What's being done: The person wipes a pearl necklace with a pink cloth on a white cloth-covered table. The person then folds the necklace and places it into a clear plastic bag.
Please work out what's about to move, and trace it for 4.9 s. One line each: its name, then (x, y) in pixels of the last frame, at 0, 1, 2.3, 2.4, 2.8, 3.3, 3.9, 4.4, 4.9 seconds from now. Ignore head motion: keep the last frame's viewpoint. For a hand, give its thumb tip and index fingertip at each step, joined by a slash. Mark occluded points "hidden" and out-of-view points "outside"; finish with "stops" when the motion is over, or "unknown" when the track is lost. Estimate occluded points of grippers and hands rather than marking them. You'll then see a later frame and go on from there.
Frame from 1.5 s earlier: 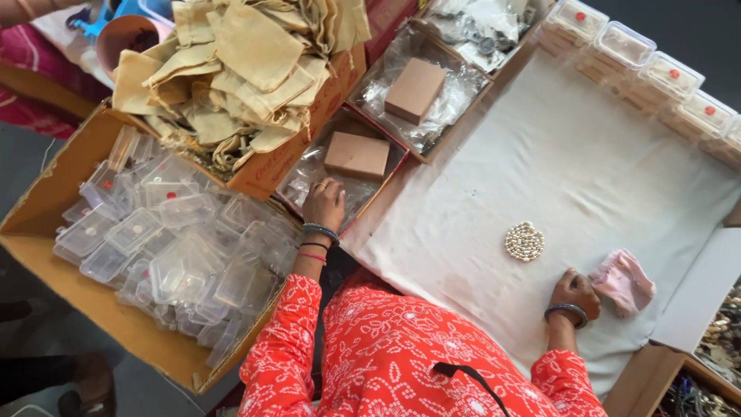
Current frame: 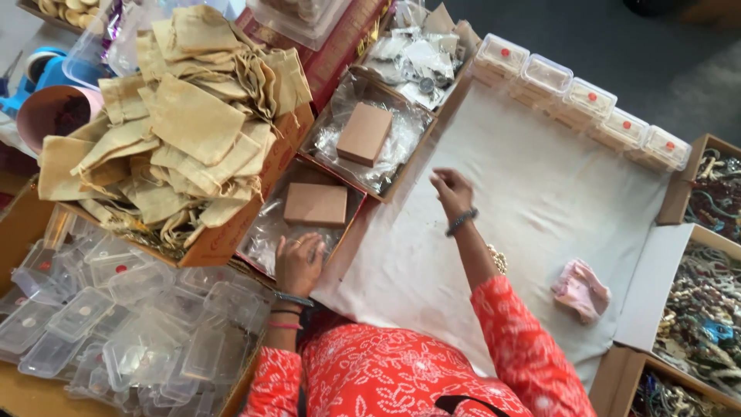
clear plastic bag: hidden (410, 143) (473, 278) (454, 269) (464, 295) (464, 282) (497, 312) (501, 325) (500, 325)
left hand: (322, 246)/(320, 238) (392, 176)/(396, 151) (478, 272)/(483, 268) (473, 272)/(478, 267) (472, 279)/(475, 277) (475, 289)/(477, 286) (490, 313)/(488, 309) (501, 313)/(489, 317) (508, 294)/(494, 295)
right hand: (434, 176)/(435, 172) (421, 150)/(423, 154) (558, 303)/(529, 296) (547, 321)/(516, 312) (487, 361)/(507, 327) (496, 357)/(515, 331) (527, 311)/(542, 291) (523, 316)/(514, 310) (515, 312)/(518, 316)

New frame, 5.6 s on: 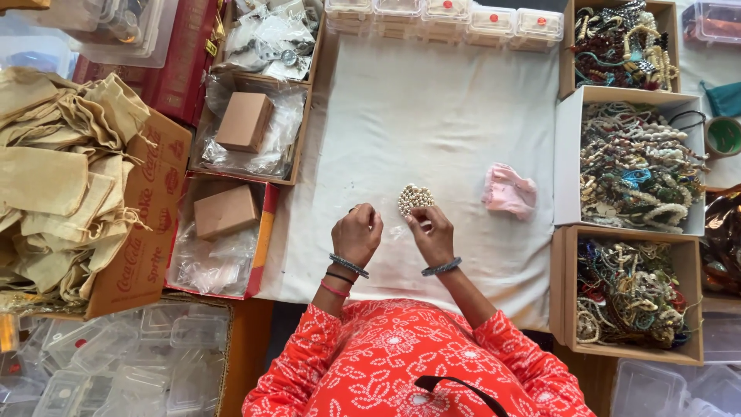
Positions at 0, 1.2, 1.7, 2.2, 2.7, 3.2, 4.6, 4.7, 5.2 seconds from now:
clear plastic bag: (395, 228) (382, 226) (375, 235) (380, 235) (374, 224) (354, 213) (362, 222) stops
left hand: (378, 214)/(371, 221) (377, 225)/(367, 213) (358, 203)/(367, 205) (357, 210)/(365, 209) (394, 258)/(377, 196) (380, 244)/(359, 189) (382, 216)/(377, 221) stops
right hand: (409, 215)/(412, 213) (411, 214)/(391, 202) (395, 248)/(373, 237) (411, 237)/(375, 215) (398, 207)/(370, 208) (390, 199)/(377, 203) (397, 226)/(394, 219) (413, 208)/(407, 199) (412, 204)/(403, 194)

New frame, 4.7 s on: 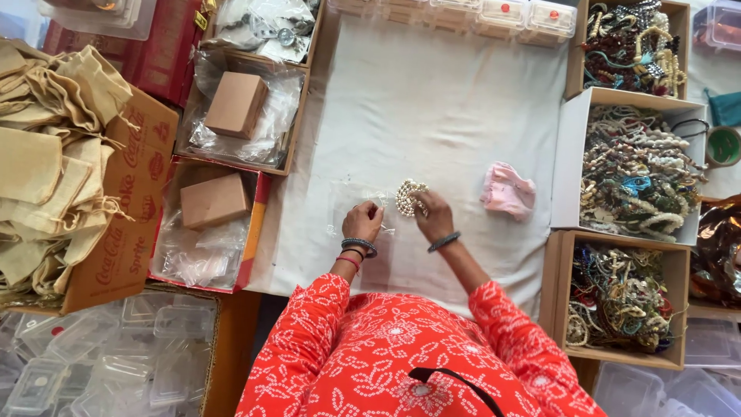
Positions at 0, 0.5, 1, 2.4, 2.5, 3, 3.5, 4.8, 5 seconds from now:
pearl necklace: (410, 197) (408, 203) (413, 211) (408, 220) (407, 219) (403, 217) (397, 220) (393, 207) (394, 205)
right hand: (416, 203)/(410, 193) (415, 199)/(407, 188) (420, 207)/(423, 194) (421, 217)/(419, 209) (418, 215)/(416, 207) (405, 219)/(412, 200) (406, 223)/(410, 216) (394, 214)/(394, 205) (391, 220)/(386, 204)

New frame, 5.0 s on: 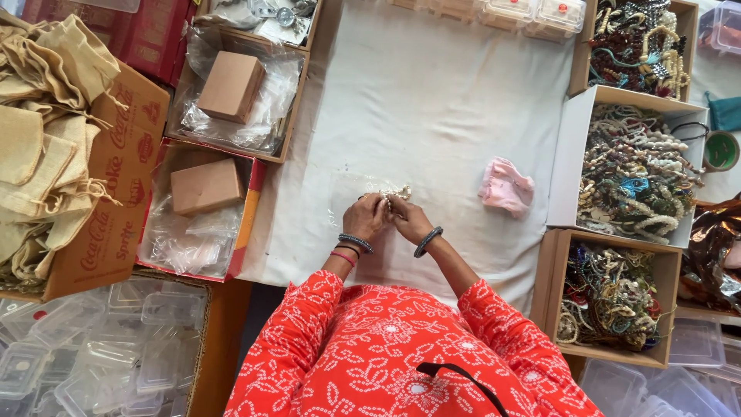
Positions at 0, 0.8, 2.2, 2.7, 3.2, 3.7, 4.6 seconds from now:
pearl necklace: (395, 199) (390, 206) (389, 203) (384, 201) (377, 204) (371, 208) (369, 205)
left hand: (384, 201)/(382, 200) (388, 202)/(382, 204) (385, 202)/(381, 199) (375, 200)/(372, 186) (388, 234)/(376, 180) (384, 230)/(368, 175) (341, 196)/(333, 174)
right hand: (390, 214)/(386, 197) (398, 203)/(399, 197) (410, 213)/(410, 203) (402, 204)/(399, 196) (400, 190)/(387, 193) (387, 193)/(375, 195) (371, 192)/(362, 200)

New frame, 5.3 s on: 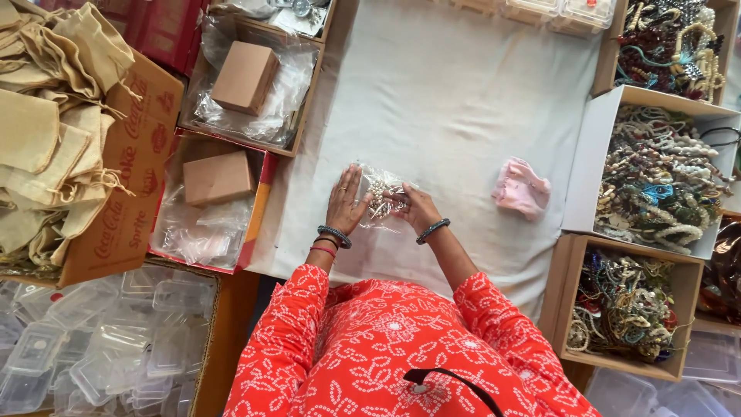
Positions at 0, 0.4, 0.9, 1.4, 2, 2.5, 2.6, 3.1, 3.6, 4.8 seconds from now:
pearl necklace: (381, 199) (378, 198) (374, 196) (376, 198) (378, 195) (386, 194) (388, 195) (386, 194) (384, 196) (389, 186)
clear plastic bag: (380, 198) (379, 198) (376, 201) (377, 200) (379, 200) (388, 200) (389, 201) (386, 200) (387, 199) (391, 187)
left hand: (370, 196)/(359, 167) (382, 226)/(367, 174) (380, 227)/(366, 175) (381, 226)/(364, 174) (383, 225)/(363, 175) (380, 226)/(366, 175) (380, 226)/(365, 175) (380, 228)/(367, 176) (359, 188)/(348, 164) (349, 199)/(340, 183)
right hand: (405, 183)/(393, 186) (407, 183)/(397, 187) (391, 190)/(383, 189) (384, 192)/(377, 183) (380, 201)/(374, 195) (420, 198)/(417, 194) (425, 201)/(425, 197) (411, 204)/(407, 190) (404, 200)/(430, 185) (411, 175)/(409, 162)

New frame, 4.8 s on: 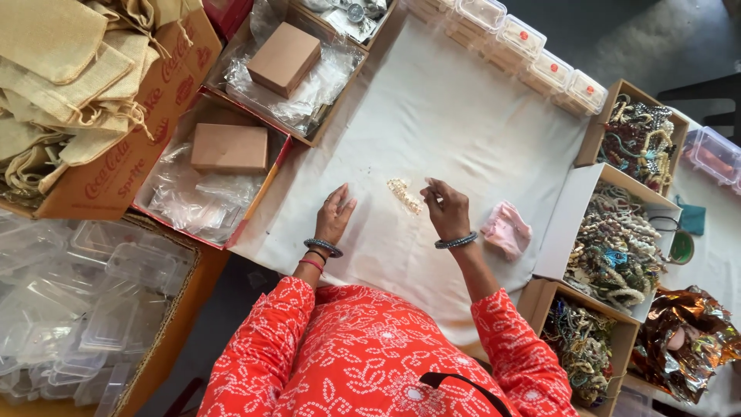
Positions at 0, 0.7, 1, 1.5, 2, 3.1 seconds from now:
pearl necklace: (404, 196) (412, 213) (412, 213) (413, 214) (414, 219) (413, 223)
clear plastic bag: (406, 197) (426, 219) (426, 219) (419, 218) stops
left hand: (354, 201)/(346, 184) (376, 199)/(384, 194) (380, 202)/(383, 194) (406, 234)/(403, 202) (402, 238)/(401, 203) (394, 224)/(387, 198)
right hand: (427, 190)/(428, 178) (456, 227)/(462, 220) (418, 229)/(423, 206) (432, 214)/(432, 189) (431, 210)/(421, 185) (436, 240)/(449, 238)

